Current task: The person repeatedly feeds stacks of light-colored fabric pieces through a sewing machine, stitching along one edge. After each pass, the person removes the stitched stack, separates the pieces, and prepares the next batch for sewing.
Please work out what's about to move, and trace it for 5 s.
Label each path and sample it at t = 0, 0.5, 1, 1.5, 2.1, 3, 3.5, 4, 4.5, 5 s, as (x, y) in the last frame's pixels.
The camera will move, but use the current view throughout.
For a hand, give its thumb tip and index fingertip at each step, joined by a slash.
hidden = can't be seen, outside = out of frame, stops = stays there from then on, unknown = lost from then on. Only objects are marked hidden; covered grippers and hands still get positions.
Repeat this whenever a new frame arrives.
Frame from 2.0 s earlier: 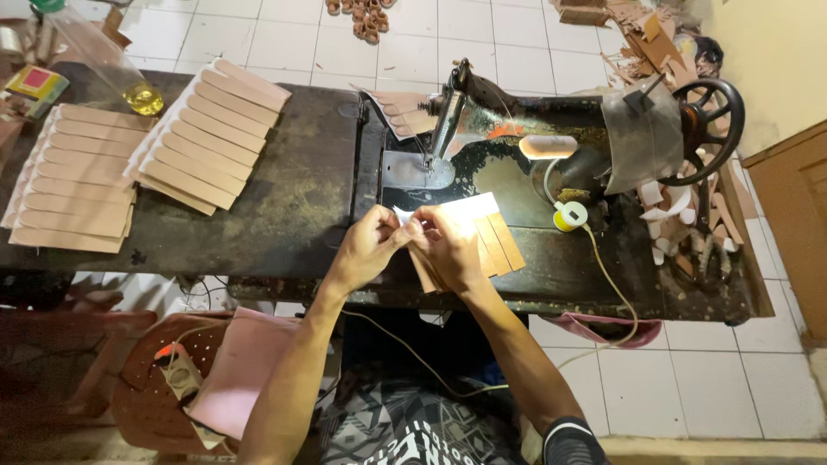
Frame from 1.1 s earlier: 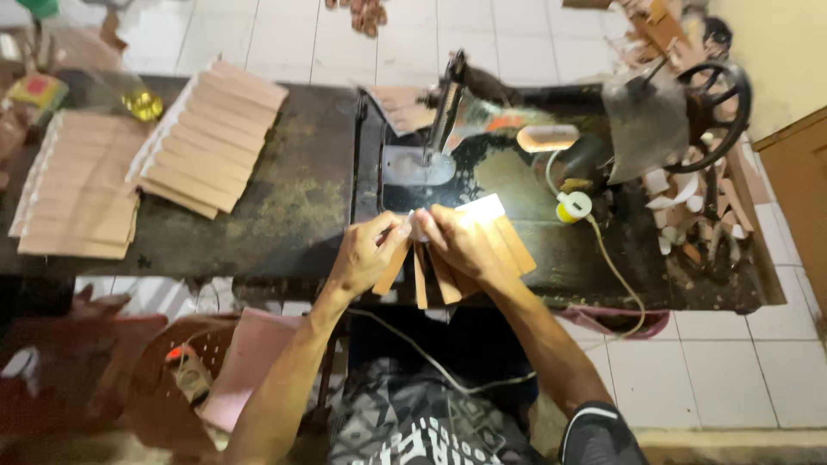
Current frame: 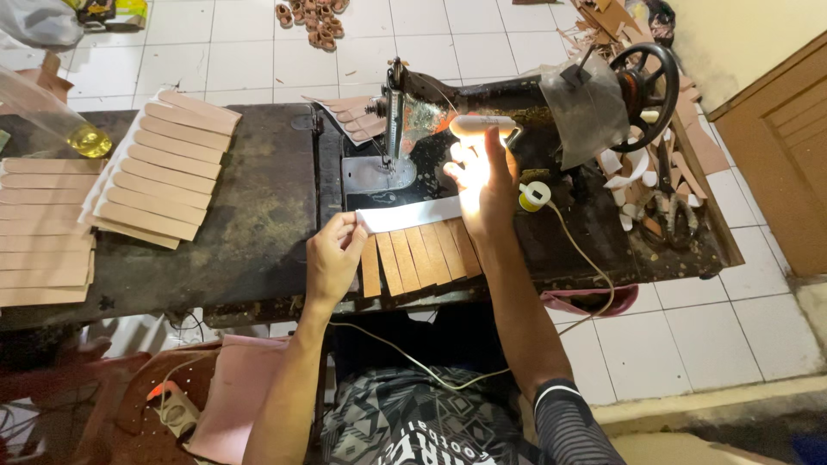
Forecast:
panel of tan strips joined by white tape: (416, 252) (416, 250) (438, 247) (416, 249) (427, 247) (339, 241) (323, 238) (307, 239) (327, 213) (358, 215)
white tape backing strip: (411, 214) (409, 214) (436, 207) (406, 213) (420, 213) (418, 217) (443, 228) (549, 277) (442, 184) (437, 191)
left hand: (366, 224)/(364, 215) (365, 222)/(362, 211) (368, 222)/(370, 213) (361, 215)/(358, 209) (378, 215)/(359, 199) (302, 199)/(289, 176) (286, 190)/(272, 169) (273, 197)/(254, 172) (389, 238)/(383, 231) (421, 220)/(413, 193)
right hand: (498, 133)/(471, 128) (499, 140)/(471, 127) (365, 220)/(386, 219) (411, 209)/(423, 220) (515, 132)/(478, 124) (445, 213)/(452, 224) (489, 234)/(482, 254) (585, 260)/(577, 258) (451, 215)/(449, 211) (441, 219)/(443, 206)

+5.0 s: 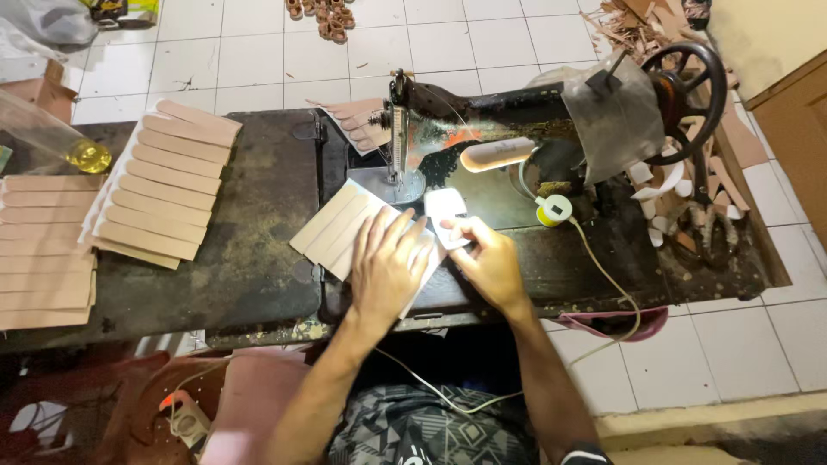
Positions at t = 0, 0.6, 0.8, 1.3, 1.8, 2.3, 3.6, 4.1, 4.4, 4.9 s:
panel of tan strips joined by white tape: (359, 242) (363, 245) (362, 247) (363, 249) (358, 242) (423, 251) (433, 261) (435, 257) stops
white tape backing strip: (446, 213) (452, 193) (453, 202) (449, 195) (450, 191) (456, 178) (479, 195) (476, 195) (468, 187) (463, 189)
left hand: (427, 247)/(419, 217) (427, 223)/(412, 208) (425, 224)/(411, 207) (423, 225)/(410, 209) (410, 216)/(404, 207) (396, 214)/(398, 189) (396, 234)/(402, 207) (399, 230)/(402, 207) (393, 221)/(392, 200) (395, 223)/(394, 206)
right hand: (449, 244)/(452, 229) (452, 242)/(458, 232) (449, 243)/(455, 232) (466, 232)/(472, 229) (465, 225)/(473, 225) (477, 229)/(484, 219) (481, 228)/(488, 222) (478, 230)/(485, 224) (473, 230)/(482, 218) (470, 232)/(477, 220)

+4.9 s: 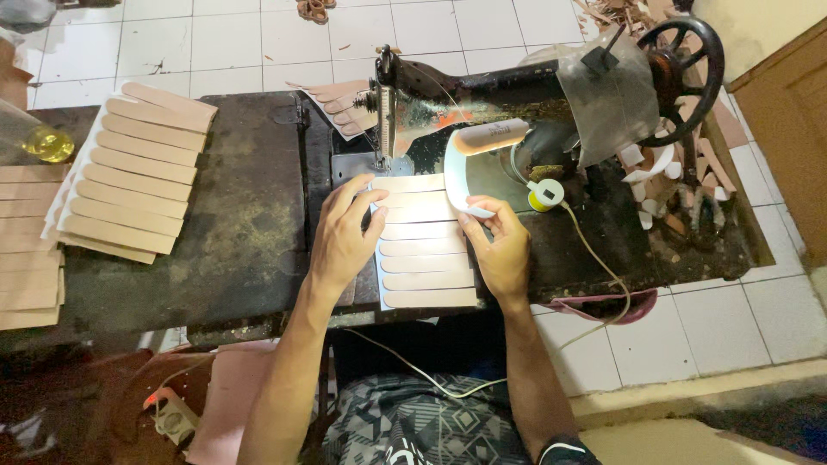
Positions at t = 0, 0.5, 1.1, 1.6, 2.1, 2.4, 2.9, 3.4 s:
panel of tan strips joined by white tape: (424, 242) (425, 241) (424, 241) (424, 241) (420, 237) (416, 234) (399, 230) (397, 230)
white tape backing strip: (455, 174) (454, 177) (453, 176) (452, 175) (450, 171) (446, 167) (411, 154) (411, 154)
left hand: (384, 212)/(383, 194) (384, 211)/(379, 188) (383, 212)/(378, 187) (383, 211)/(378, 188) (382, 208)/(376, 183) (387, 212)/(371, 179) stops
right hand: (462, 220)/(469, 206) (462, 218)/(469, 203) (462, 218)/(468, 203) (461, 218)/(467, 203) (460, 216)/(465, 202) (454, 215)/(461, 204) (396, 223)/(403, 198) (396, 221)/(405, 201)

